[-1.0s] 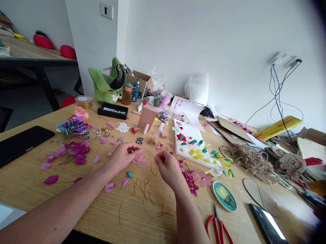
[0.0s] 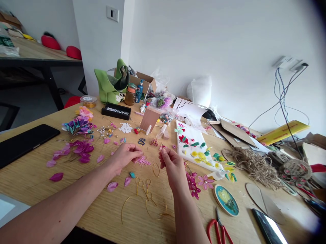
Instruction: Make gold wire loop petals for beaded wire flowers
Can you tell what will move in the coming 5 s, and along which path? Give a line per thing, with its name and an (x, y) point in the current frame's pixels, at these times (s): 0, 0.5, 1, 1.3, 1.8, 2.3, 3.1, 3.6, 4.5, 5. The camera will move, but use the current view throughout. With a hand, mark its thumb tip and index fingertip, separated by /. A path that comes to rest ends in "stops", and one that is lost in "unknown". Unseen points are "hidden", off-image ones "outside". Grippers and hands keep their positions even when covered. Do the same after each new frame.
thin gold wire piece: (153, 152) (147, 154) (147, 155) (147, 155) (150, 151) (146, 154) (146, 154) (145, 155) (146, 155) (148, 155)
left hand: (146, 153)/(143, 155) (148, 155)/(144, 158) (148, 156)/(144, 158) (149, 155)/(146, 157) (145, 154)/(144, 156) (145, 154)/(144, 157) (147, 149)/(145, 158) (146, 146)/(147, 157) (148, 146)/(149, 159) (148, 149)/(150, 161)
right hand: (161, 149)/(159, 156) (153, 155)/(148, 156) (153, 156)/(148, 159) (152, 157)/(147, 160) (160, 152)/(155, 152) (151, 155)/(149, 155) (149, 157)/(146, 160) (150, 157)/(146, 160) (153, 156)/(148, 160) (154, 156)/(148, 159)

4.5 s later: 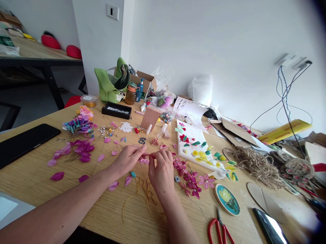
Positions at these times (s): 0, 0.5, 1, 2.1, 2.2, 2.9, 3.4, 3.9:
thin gold wire piece: (146, 155) (148, 155) (151, 153) (147, 155) (147, 155) (161, 169) stops
left hand: (149, 146)/(149, 158) (149, 148)/(151, 160) (152, 156)/(152, 157) (147, 154)/(147, 155) stops
right hand: (153, 156)/(149, 159) (154, 155)/(149, 158) (155, 154)/(152, 158) (149, 155)/(147, 160) (149, 155)/(147, 160) (168, 167)/(164, 171) (146, 192)/(144, 195) (147, 199)/(152, 210)

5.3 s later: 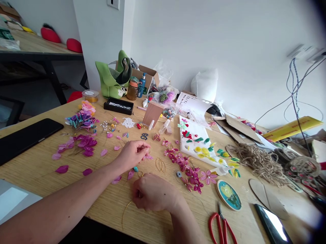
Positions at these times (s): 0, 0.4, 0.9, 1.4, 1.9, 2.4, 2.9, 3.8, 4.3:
thin gold wire piece: (126, 206) (124, 209) (127, 205) (134, 204) (144, 158) (151, 143) (149, 144) (147, 145) (154, 141)
left hand: (148, 150)/(151, 150) (148, 149)/(151, 149) (148, 150)/(151, 150) (152, 151)/(152, 152) (153, 149)/(151, 155) (147, 148)/(145, 152) (147, 148)/(147, 151) (147, 147)/(146, 150) (146, 146)/(143, 150)
right hand: (140, 199)/(140, 205) (127, 198)/(132, 199) (121, 234)/(123, 220) (138, 218)/(131, 213) (150, 168)/(143, 160) (161, 139)/(157, 140) (154, 145)/(151, 145) (151, 149)/(148, 153) (167, 142)/(164, 143)

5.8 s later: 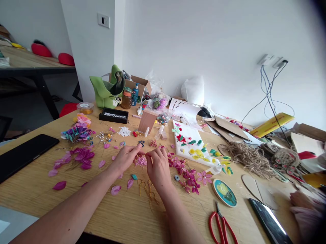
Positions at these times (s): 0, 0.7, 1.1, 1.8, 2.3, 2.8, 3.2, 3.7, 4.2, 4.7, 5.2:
thin gold wire piece: (143, 153) (145, 153) (147, 152) (151, 152) (147, 152) (146, 153) (146, 154) (145, 154) (157, 149) (158, 149) (149, 159)
left hand: (144, 145)/(145, 155) (145, 146)/(147, 154) (145, 154)/(150, 154) (147, 155)/(154, 154) (146, 154)/(149, 153) (145, 152)/(146, 150) (147, 153)/(146, 150) (148, 154)/(145, 150) (150, 159)/(148, 152) (153, 168)/(153, 161) (150, 160)/(149, 152)
right hand: (148, 154)/(145, 157) (150, 154)/(146, 157) (153, 153)/(148, 156) (155, 153)/(150, 156) (149, 152)/(147, 154) (148, 153)/(147, 151) (147, 154)/(148, 154) (146, 154)/(146, 156) (163, 144)/(160, 148) (160, 146)/(159, 151) (148, 158)/(151, 162)

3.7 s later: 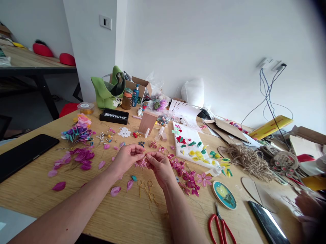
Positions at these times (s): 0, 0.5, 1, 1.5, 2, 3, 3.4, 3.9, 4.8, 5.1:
thin gold wire piece: (146, 155) (158, 151) (158, 150) (149, 160) (152, 160) (159, 171) stops
thin gold wire piece: (152, 212) (152, 212) (152, 212) (152, 212) (152, 212) (152, 212) (152, 212) (150, 220) (155, 169) (153, 163)
left hand: (148, 155)/(145, 152) (150, 160)/(148, 154) (153, 169)/(153, 162) (150, 162)/(149, 154) (153, 165)/(151, 158) (149, 158)/(146, 147) (148, 158)/(147, 150) (149, 159)/(148, 152) (155, 166)/(154, 165) (153, 164)/(152, 165)
right hand: (147, 155)/(146, 157) (163, 145)/(160, 149) (160, 147)/(159, 153) (148, 159)/(151, 163) (151, 159)/(152, 163) (160, 165)/(160, 169) (165, 177)/(163, 178) outside/(155, 228) (163, 181)/(157, 182) (158, 162)/(154, 164)

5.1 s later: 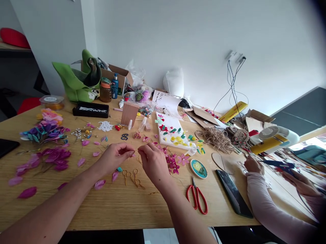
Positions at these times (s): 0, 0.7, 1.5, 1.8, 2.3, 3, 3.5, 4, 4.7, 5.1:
thin gold wire piece: (137, 152) (133, 138) (129, 135) (128, 135) (111, 128) (115, 130) (115, 132) (109, 126) (64, 101) (79, 121)
left hand: (136, 153)/(135, 154) (122, 137)/(121, 139) (124, 138)/(122, 140) (123, 137)/(121, 139) (107, 127)/(105, 128) (112, 130)/(108, 129) (112, 132)/(109, 130) (105, 127)/(101, 126) (42, 114)/(32, 108) (69, 124)/(68, 121)
right hand: (141, 151)/(138, 153) (148, 145)/(145, 148) (146, 159)/(145, 163) (146, 159)/(145, 162) (147, 159)/(146, 161) (161, 164)/(159, 168) (220, 190)/(216, 190) (196, 185)/(193, 183) (187, 165)/(188, 161) (163, 130)/(163, 128)

